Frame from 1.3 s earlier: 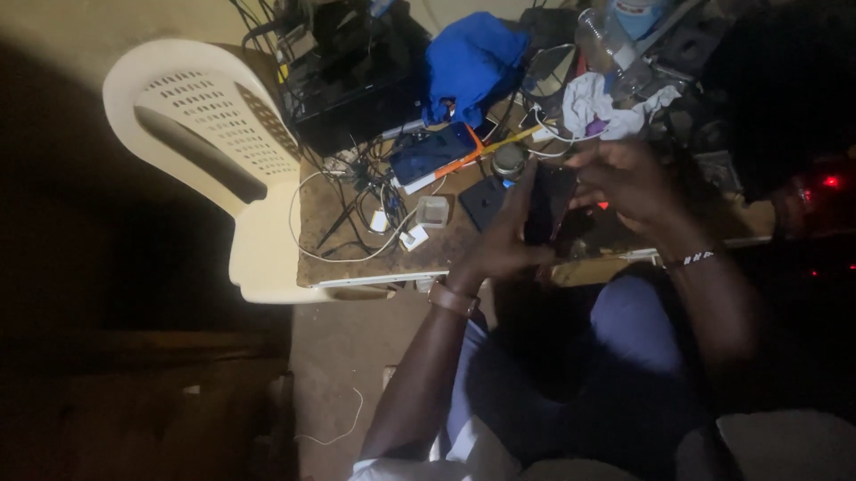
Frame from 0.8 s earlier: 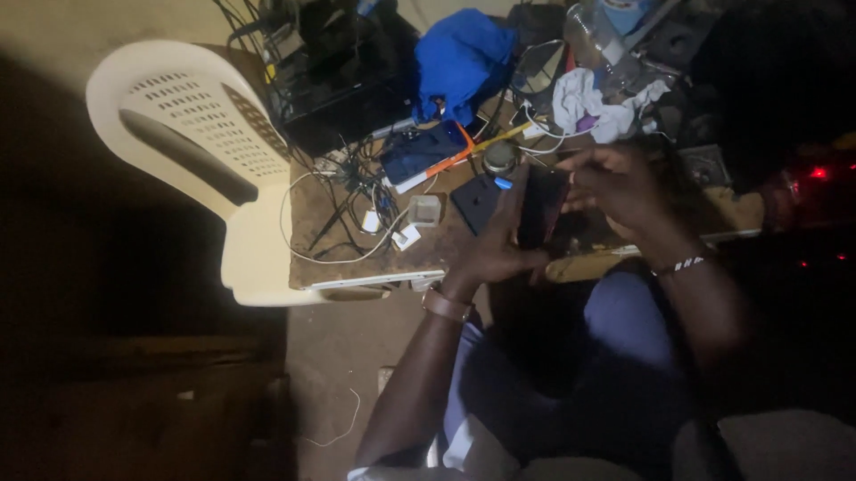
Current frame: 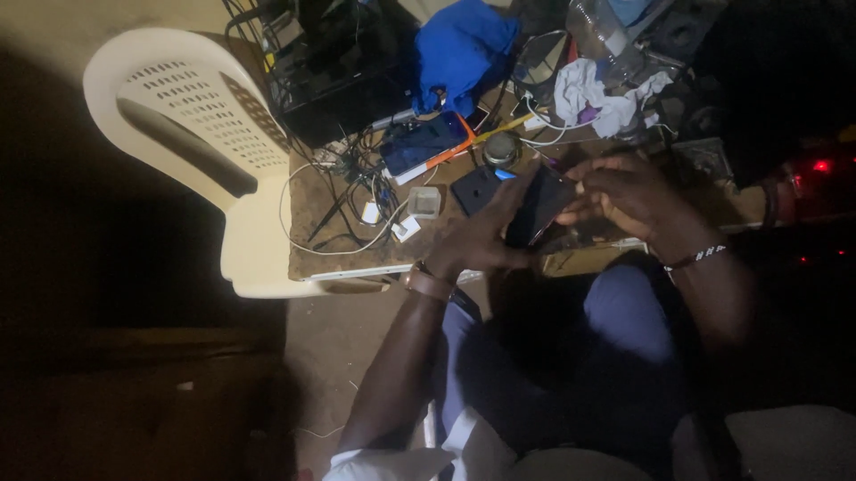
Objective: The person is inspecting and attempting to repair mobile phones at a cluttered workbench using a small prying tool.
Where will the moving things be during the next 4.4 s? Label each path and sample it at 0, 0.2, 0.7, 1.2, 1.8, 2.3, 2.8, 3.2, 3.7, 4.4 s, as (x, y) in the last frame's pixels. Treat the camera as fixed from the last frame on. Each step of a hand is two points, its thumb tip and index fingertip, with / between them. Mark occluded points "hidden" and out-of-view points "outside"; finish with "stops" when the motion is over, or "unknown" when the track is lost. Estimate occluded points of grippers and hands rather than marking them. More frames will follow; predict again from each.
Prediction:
red smartphone: (540, 206) (540, 210) (520, 197) (523, 199) (520, 219) (544, 209) (540, 209) (546, 212) (543, 217) (537, 219)
thin metal prying tool: (550, 160) (553, 164) (537, 265) (538, 268) (535, 268) hidden hidden hidden hidden hidden
left hand: (535, 268)/(535, 161) (530, 267)/(541, 161) (530, 210)/(496, 147) (535, 206)/(495, 149) (519, 180)/(500, 187) (539, 254)/(535, 166) (542, 252)/(533, 173) (547, 257)/(546, 171) (557, 251)/(554, 176) (547, 249)/(550, 175)
right hand: (577, 184)/(567, 178) (577, 188)/(564, 182) (537, 256)/(535, 206) (539, 249)/(531, 214) (531, 234)/(535, 209) (574, 211)/(569, 195) (570, 224)/(547, 206) (565, 219)/(554, 201) (575, 239)/(549, 221) (571, 245)/(547, 224)

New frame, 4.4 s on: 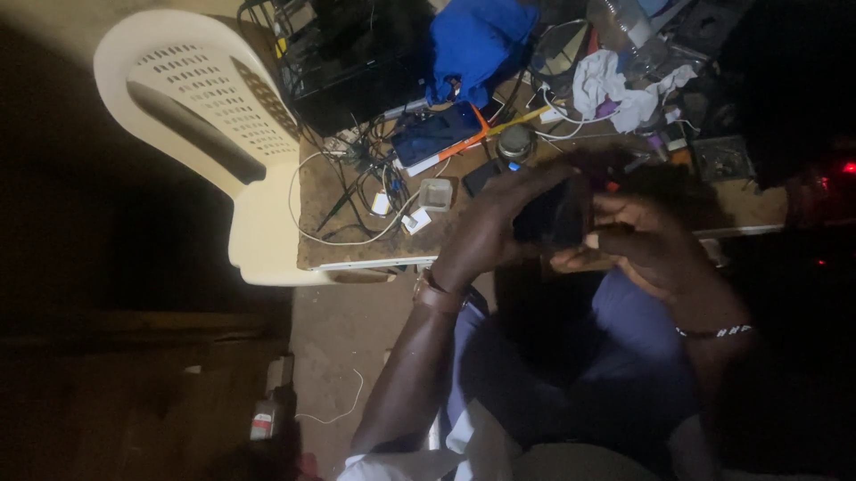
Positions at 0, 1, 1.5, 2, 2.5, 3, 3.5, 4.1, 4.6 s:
red smartphone: (552, 214) (533, 221) (523, 220) (531, 205) (531, 207) (535, 215) (545, 220) (526, 216) (520, 217)
left hand: (561, 245)/(568, 169) (521, 202)/(552, 193) (485, 191)/(521, 199) (530, 181)/(493, 143) (533, 183)/(493, 140) (547, 195)/(506, 146) (566, 213)/(529, 161) (547, 230)/(516, 161) (541, 230)/(517, 162)
right hand: (586, 242)/(562, 219) (593, 202)/(590, 174) (541, 291)/(551, 219) (564, 274)/(556, 231) (567, 284)/(559, 247) (559, 285)/(555, 264) (566, 250)/(555, 228) (548, 246)/(548, 224) (544, 253)/(534, 225)

